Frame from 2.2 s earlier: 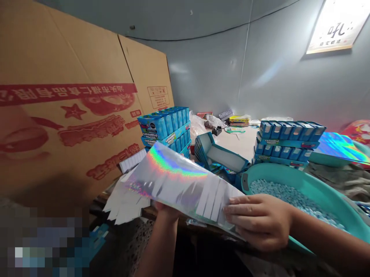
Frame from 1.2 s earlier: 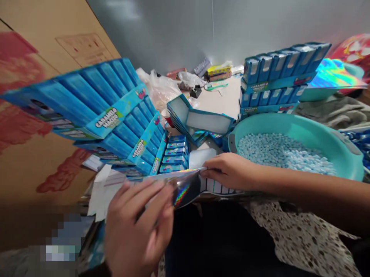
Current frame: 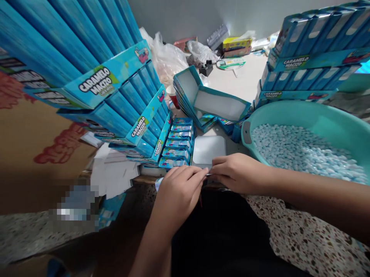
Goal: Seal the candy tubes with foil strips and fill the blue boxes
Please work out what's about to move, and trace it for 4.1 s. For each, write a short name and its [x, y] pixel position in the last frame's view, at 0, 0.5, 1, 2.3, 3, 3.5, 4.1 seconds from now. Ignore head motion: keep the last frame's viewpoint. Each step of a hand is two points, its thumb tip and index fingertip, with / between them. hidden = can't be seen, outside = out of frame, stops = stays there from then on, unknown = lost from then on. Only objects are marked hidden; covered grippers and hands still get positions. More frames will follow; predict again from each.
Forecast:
holographic foil sticker sheet: [206, 179] [207, 175] [205, 175] [210, 134] [284, 147] [291, 162] [293, 137]
small foil strip: hidden hidden hidden [203, 175] [190, 170] [185, 184] [309, 139]
left hand: [202, 179]/[209, 172] [201, 181]/[208, 176] [199, 179]/[209, 174] [191, 194]/[196, 195] [183, 167]/[172, 155] [176, 183]/[154, 157] [256, 141]/[260, 134]
right hand: [212, 177]/[212, 182] [211, 173]/[210, 178] [208, 167]/[215, 176] [239, 127]/[249, 144] [283, 139]/[277, 120] [194, 191]/[195, 193] [325, 141]/[320, 149]

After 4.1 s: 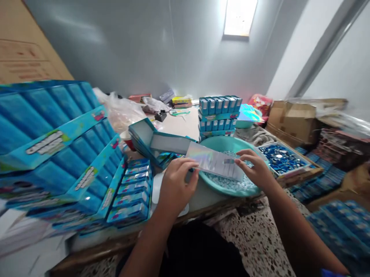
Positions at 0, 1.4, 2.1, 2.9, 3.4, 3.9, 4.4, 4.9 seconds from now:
holographic foil sticker sheet: [215, 162] [174, 187] [179, 173] [180, 175] [181, 180] [186, 176] [170, 164] [162, 163]
small foil strip: [230, 161] hidden hidden hidden hidden hidden hidden [165, 183]
left hand: [198, 169]/[199, 164] [172, 187]/[168, 191] [166, 174]/[176, 163] [173, 177]/[175, 173] [174, 176]/[175, 178] [176, 181]/[182, 171] [179, 180]/[160, 163] [147, 169]/[141, 160]
right hand: [235, 160]/[237, 166] [187, 178]/[180, 170] [183, 163]/[182, 169] [182, 171]/[179, 177] [182, 172]/[179, 178] [183, 164]/[179, 172] [181, 180]/[171, 179] [179, 181]/[166, 175]

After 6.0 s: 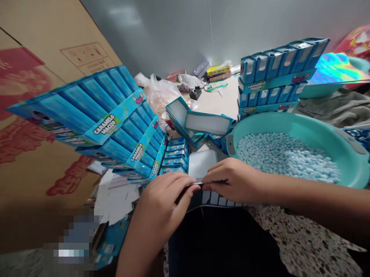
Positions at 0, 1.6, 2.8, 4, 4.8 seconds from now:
holographic foil sticker sheet: [205, 196] [252, 119] [277, 149] stops
small foil strip: hidden [178, 185] [169, 195] [182, 130] [182, 137]
left hand: [196, 186]/[198, 185] [160, 190]/[162, 188] [169, 202]/[161, 180] [180, 131]/[180, 129] [176, 135]/[173, 129]
right hand: [204, 185]/[202, 194] [263, 107]/[264, 105] [174, 197]/[166, 199] [185, 126]/[187, 127] [186, 138]/[190, 134]

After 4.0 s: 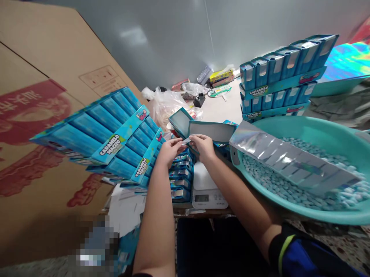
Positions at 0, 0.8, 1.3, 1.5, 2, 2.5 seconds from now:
small foil strip: [186, 141] [187, 147] [187, 149] [186, 149] hidden hidden
left hand: [184, 142]/[184, 139] [181, 145]/[178, 139] [179, 149]/[182, 143] [178, 150]/[181, 144] [188, 162]/[187, 149] [187, 163]/[179, 153]
right hand: [189, 137]/[191, 137] [191, 148]/[195, 144] [190, 149]/[193, 147] [192, 153]/[191, 149] [196, 147]/[193, 144] [185, 155]/[188, 157]

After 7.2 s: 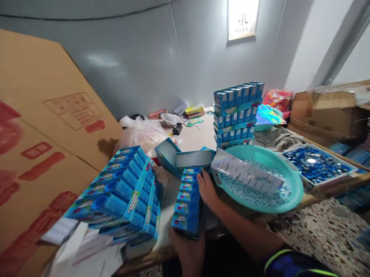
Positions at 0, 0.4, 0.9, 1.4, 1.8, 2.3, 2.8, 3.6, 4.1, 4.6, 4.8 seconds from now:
holographic foil sticker sheet: [247, 173] [241, 167] [224, 158] [187, 212] [200, 189] [207, 191] [208, 187] [207, 185] [210, 190] [214, 189] [215, 190]
blue box of candy tubes: [188, 202] [188, 198] [196, 195] stops
left hand: [198, 224]/[177, 215] [197, 227]/[177, 215] [178, 230]/[172, 215] [174, 217]/[172, 212] [193, 199]/[199, 189] [201, 189]/[202, 193] [199, 191]/[208, 182] [198, 203]/[203, 200] [204, 199]/[204, 193] [204, 200]/[206, 198] [205, 202]/[208, 198]
right hand: [197, 172]/[196, 169] [228, 174]/[221, 160] [245, 166]/[239, 163] [192, 209]/[185, 201] [206, 188]/[204, 193] [209, 183]/[211, 190] [209, 182]/[210, 188] [210, 193]/[209, 200] [208, 187]/[209, 194] [211, 192]/[212, 198] [211, 191]/[211, 198]

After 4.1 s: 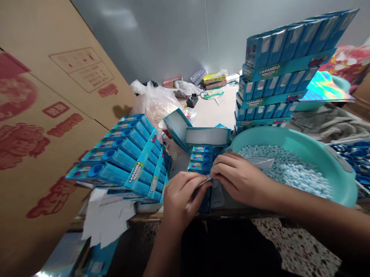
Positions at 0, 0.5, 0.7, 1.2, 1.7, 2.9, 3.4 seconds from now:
holographic foil sticker sheet: [217, 174] [221, 175] [222, 176] [229, 169] stops
left hand: [207, 185]/[208, 180] [208, 186]/[210, 186] [208, 189]/[212, 185] [200, 174]/[204, 172] [202, 174]/[207, 172] [200, 173]/[203, 172] [199, 172]/[202, 171]
right hand: [214, 174]/[214, 182] [217, 180]/[217, 187] [217, 179]/[216, 187] [211, 174]/[209, 176] [212, 172]/[204, 172] stops

